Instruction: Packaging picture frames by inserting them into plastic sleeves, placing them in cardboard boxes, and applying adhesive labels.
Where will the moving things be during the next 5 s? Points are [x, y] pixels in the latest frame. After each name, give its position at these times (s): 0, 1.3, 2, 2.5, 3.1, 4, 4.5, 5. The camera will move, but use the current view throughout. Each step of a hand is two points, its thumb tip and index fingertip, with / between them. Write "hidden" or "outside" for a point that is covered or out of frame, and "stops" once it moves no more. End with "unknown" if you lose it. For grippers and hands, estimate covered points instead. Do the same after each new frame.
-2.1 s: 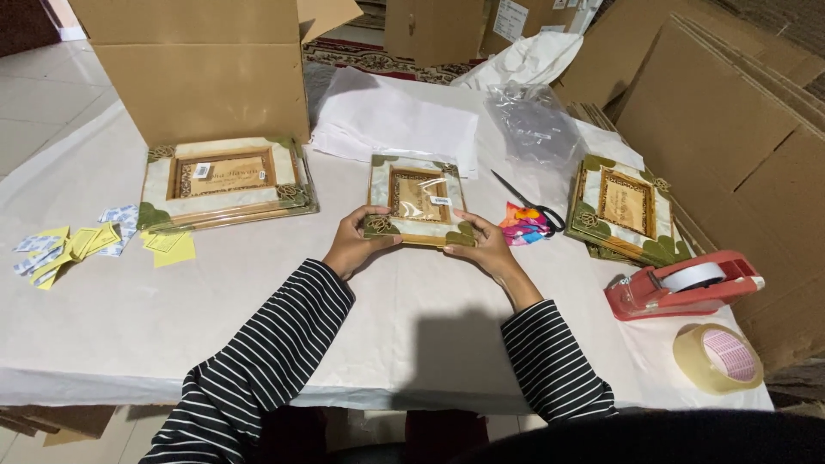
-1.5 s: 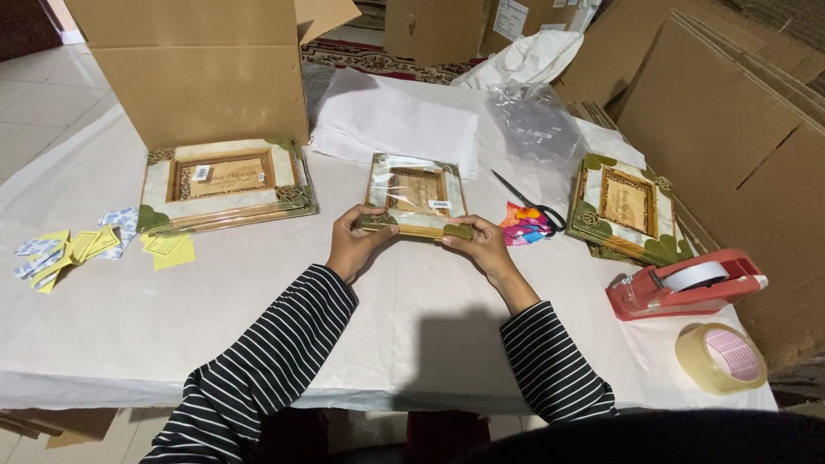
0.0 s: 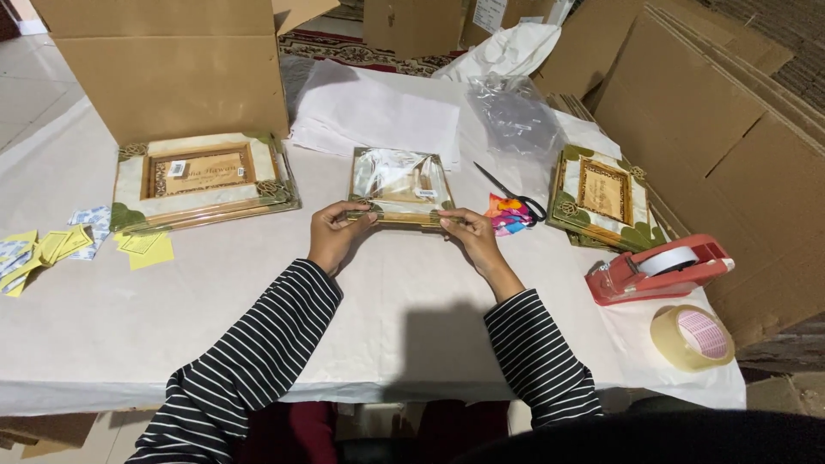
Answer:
picture frame in clear plastic sleeve: [401, 189] [408, 196] [401, 227] [392, 223] [417, 190] [408, 191] stops
left hand: [373, 218]/[367, 206] [374, 222]/[377, 196] [363, 236]/[353, 223] [386, 252]/[380, 245] [409, 176]/[403, 171] [406, 138]/[406, 131] [405, 137]/[410, 130] [411, 145]/[411, 137]
right hand: [440, 221]/[439, 211] [446, 220]/[453, 197] [443, 233]/[459, 222] [404, 259]/[415, 239] [500, 198]/[530, 183] [490, 117]/[493, 99] [458, 148]/[453, 129] [456, 152]/[453, 142]

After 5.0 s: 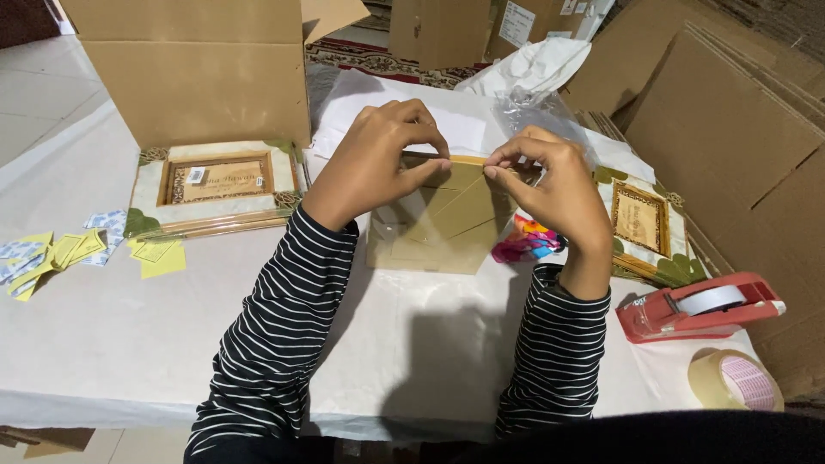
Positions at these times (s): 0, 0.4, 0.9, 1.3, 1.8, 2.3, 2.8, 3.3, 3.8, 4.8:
picture frame in clear plastic sleeve: [436, 215] [438, 218] [440, 218] [443, 219] [447, 219] [439, 237] [447, 232] [450, 238] [446, 237] [442, 241]
left hand: [443, 167]/[444, 158] [447, 167]/[445, 163] [453, 165]/[453, 159] [451, 164]/[452, 160] [456, 166]/[450, 163] [453, 164]/[446, 163] [464, 171]/[460, 169] [460, 184]/[461, 184] [459, 177]/[462, 179] [457, 188]/[467, 169]
right hand: [490, 175]/[488, 165] [494, 169]/[489, 164] [492, 171]/[487, 172] [491, 175]/[491, 169] [503, 175]/[505, 176] [503, 180]/[504, 180] [512, 184]/[513, 187] [513, 195]/[514, 192] [500, 181]/[491, 168] [497, 191]/[490, 182]

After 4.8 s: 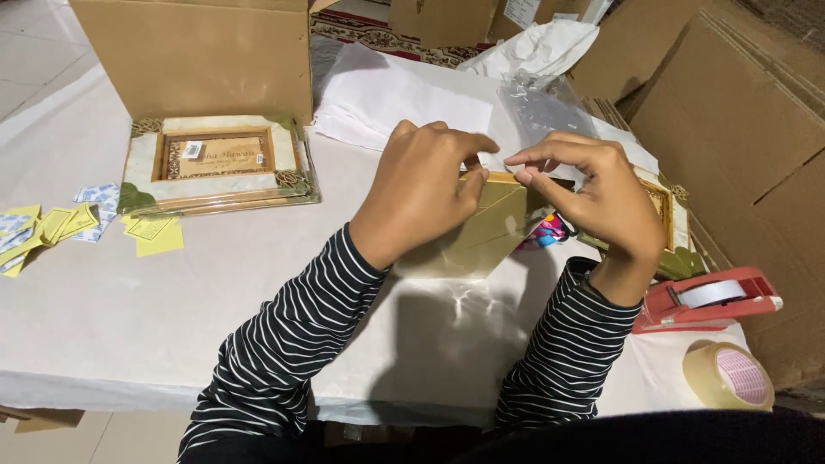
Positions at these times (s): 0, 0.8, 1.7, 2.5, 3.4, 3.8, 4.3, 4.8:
picture frame in clear plastic sleeve: [458, 227] [481, 231] [481, 228] [473, 226] stops
left hand: [478, 172]/[488, 152] [494, 178]/[496, 177] [481, 159]/[485, 165] [474, 163]/[485, 162] [476, 167]/[484, 165] [473, 167]/[483, 164] [481, 165]/[484, 169] [481, 167]/[484, 172]
right hand: [518, 176]/[512, 166] [518, 175]/[518, 175] [692, 286]/[678, 306] [675, 288]/[664, 291] [666, 281]/[655, 292] [654, 286]/[650, 296] [662, 288]/[641, 304] [662, 291]/[641, 303]

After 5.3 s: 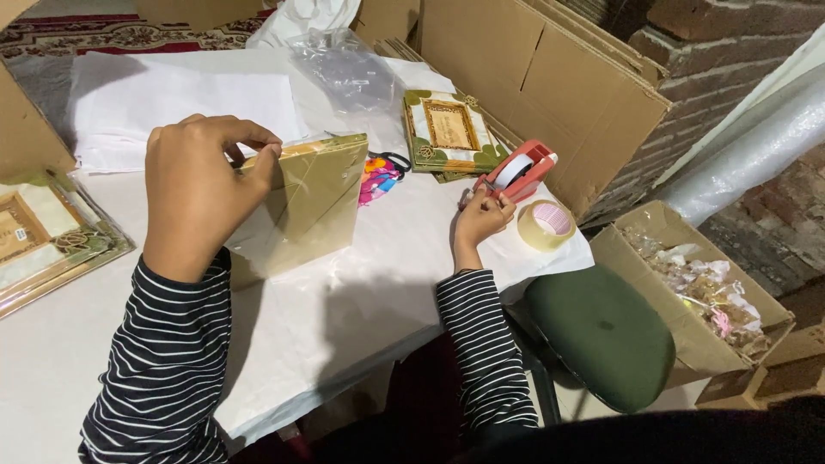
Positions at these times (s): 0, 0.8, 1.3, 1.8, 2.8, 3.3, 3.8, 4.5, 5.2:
piece of clear tape: hidden hidden [462, 194] [343, 52] [294, 25] [304, 30] [265, 73] [264, 69] [295, 56]
left hand: [268, 148]/[274, 150] [268, 148]/[275, 150] [268, 146]/[274, 145] [260, 149]/[266, 143] [262, 153]/[267, 147] [260, 152]/[268, 145] [261, 145]/[267, 140] stops
right hand: [486, 187]/[474, 201] [487, 201]/[471, 200] [461, 193]/[461, 190] [330, 99]/[341, 44] [293, 99]/[285, 18] [323, 110]/[308, 28] [293, 145]/[256, 74] [293, 146]/[260, 68] [318, 140]/[287, 50]

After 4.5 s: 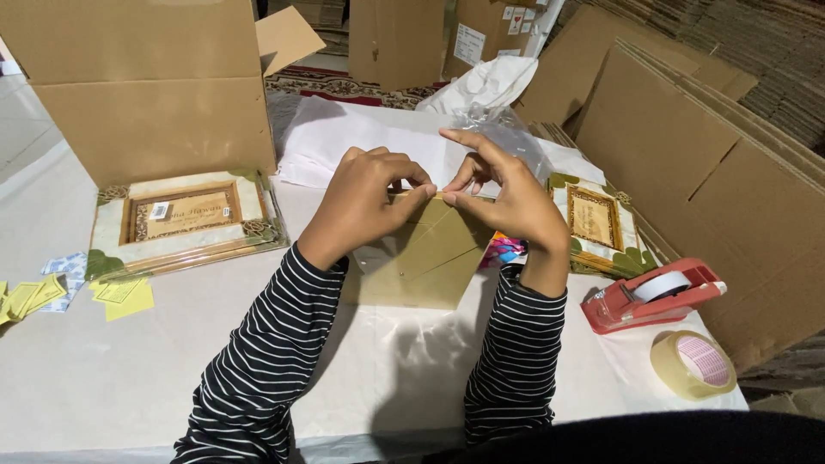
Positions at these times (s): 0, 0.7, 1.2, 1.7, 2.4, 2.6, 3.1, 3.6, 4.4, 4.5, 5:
piece of clear tape: [447, 133] [477, 127] [483, 121] [453, 134] [443, 122] [457, 121] [476, 120] [481, 127] [487, 126] [488, 127] [448, 125]
right hand: [448, 200]/[444, 132] [470, 201]/[472, 121] [468, 205]/[479, 119] [442, 215]/[451, 134] [434, 188]/[437, 118] [443, 190]/[452, 118] [460, 194]/[471, 116] [475, 195]/[476, 122] [475, 193]/[483, 127] [478, 194]/[483, 129] [443, 193]/[443, 125]

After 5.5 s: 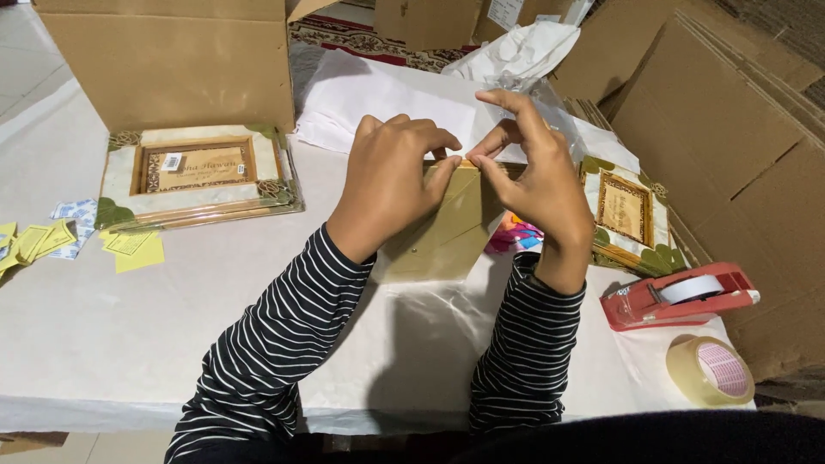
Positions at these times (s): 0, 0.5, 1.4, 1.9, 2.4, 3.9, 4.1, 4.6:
picture frame in clear plastic sleeve: [434, 223] [437, 222] [421, 216] [420, 219] [419, 218] [416, 224] [414, 224] [409, 228]
piece of clear tape: [482, 95] [476, 89] [438, 104] [434, 119] [432, 120] [425, 126] [429, 132] [420, 138]
left hand: [449, 161]/[456, 153] [455, 151]/[450, 155] [424, 102]/[436, 84] [434, 111]/[437, 110] [436, 113]/[436, 109] [427, 107]/[435, 119] [434, 115]/[433, 128] [420, 121]/[426, 131]
right hand: [477, 162]/[476, 92] [472, 161]/[475, 90] [461, 159]/[441, 103] [483, 172]/[434, 121] [488, 174]/[433, 117] [468, 185]/[428, 127] [464, 190]/[431, 134] [461, 196]/[421, 141]

